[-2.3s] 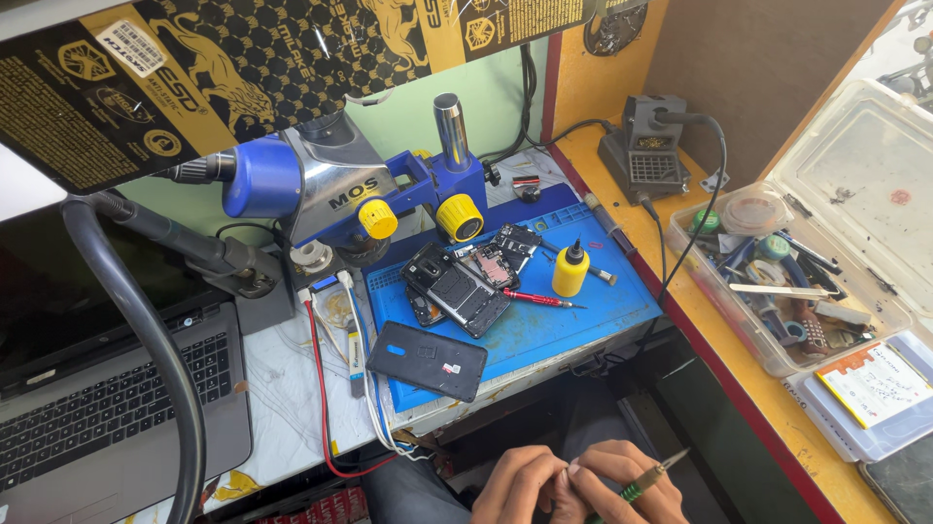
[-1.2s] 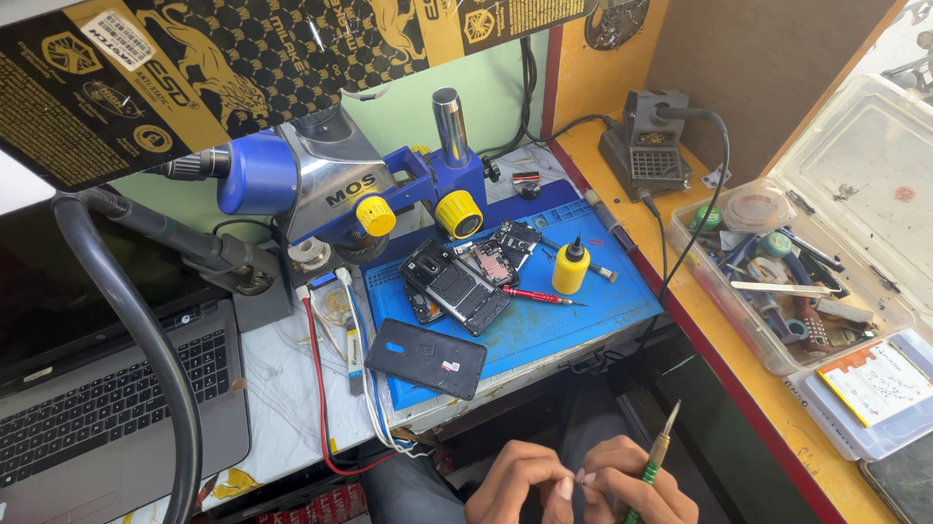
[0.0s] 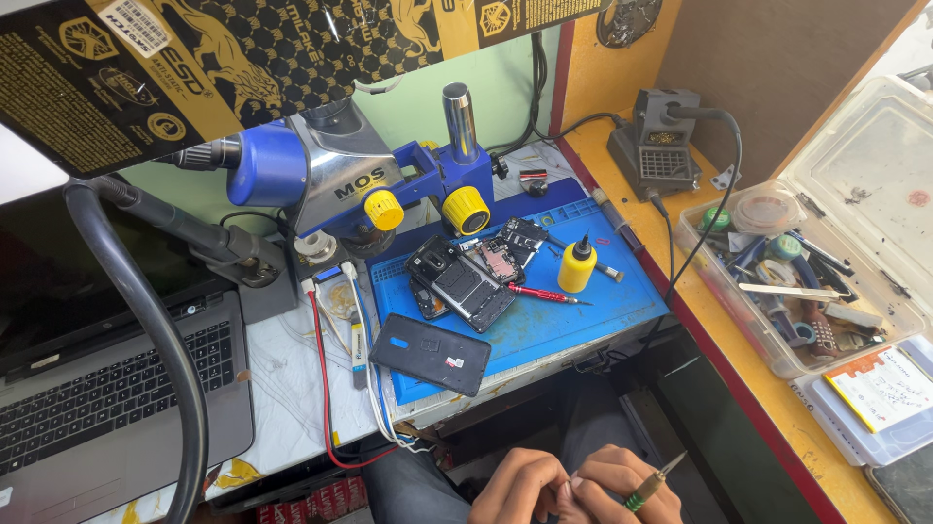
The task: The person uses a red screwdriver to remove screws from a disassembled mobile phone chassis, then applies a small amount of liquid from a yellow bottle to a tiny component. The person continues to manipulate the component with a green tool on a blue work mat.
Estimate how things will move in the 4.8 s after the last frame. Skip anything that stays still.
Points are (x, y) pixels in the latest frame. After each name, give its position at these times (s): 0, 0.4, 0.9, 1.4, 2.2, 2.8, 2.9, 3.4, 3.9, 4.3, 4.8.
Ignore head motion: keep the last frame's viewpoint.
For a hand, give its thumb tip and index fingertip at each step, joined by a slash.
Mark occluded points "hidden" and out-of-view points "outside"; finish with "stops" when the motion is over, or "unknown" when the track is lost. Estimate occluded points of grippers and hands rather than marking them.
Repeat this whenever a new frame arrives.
green-handled precision tool: (640, 495) (650, 486) (656, 487) (663, 466) (636, 463) (634, 472) (635, 475) (642, 494) (640, 462) (653, 455) (629, 441)
left hand: (569, 477)/(558, 484) (575, 473)/(561, 486) (573, 478)/(559, 482) (532, 470)/(530, 491) (566, 471)/(559, 465) (564, 471)/(555, 470) (567, 472)/(556, 472) (574, 475)/(559, 480) (573, 474)/(560, 485) (553, 476)/(543, 491) (563, 462)/(553, 465)
right hand: (553, 485)/(576, 478) (558, 485)/(586, 478) (569, 481)/(595, 481) (594, 470)/(606, 470) (565, 467)/(582, 464) (557, 470)/(577, 464) (555, 473)/(578, 466) (556, 475)/(580, 475) (567, 476)/(588, 478) (589, 468)/(599, 470) (604, 479)/(602, 473)

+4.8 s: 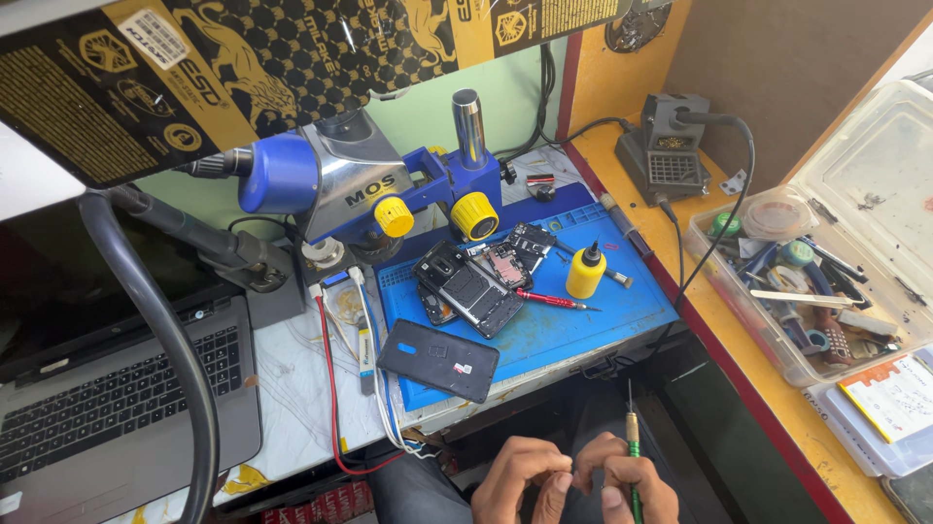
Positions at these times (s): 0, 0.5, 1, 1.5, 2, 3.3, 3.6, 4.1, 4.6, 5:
green-handled precision tool: (634, 447) (584, 431) (566, 434) (554, 443) (557, 444) (555, 434) (548, 423) (528, 418) (524, 421) (520, 425)
left hand: (568, 467)/(558, 470) (545, 470)/(540, 455) (520, 467)/(516, 461) (510, 465)/(509, 461) (514, 469)/(511, 466) (512, 457)/(512, 457) (502, 446)/(504, 440) (477, 441)/(469, 430) (476, 448)/(468, 444) (472, 449)/(467, 449)
right hand: (609, 485)/(606, 479) (554, 462)/(554, 461) (532, 467)/(532, 458) (521, 471)/(521, 462) (523, 474)/(525, 466) (524, 466)/(524, 457) (514, 446)/(517, 438) (493, 438)/(491, 429) (485, 446)/(489, 436) (482, 450)/(488, 438)

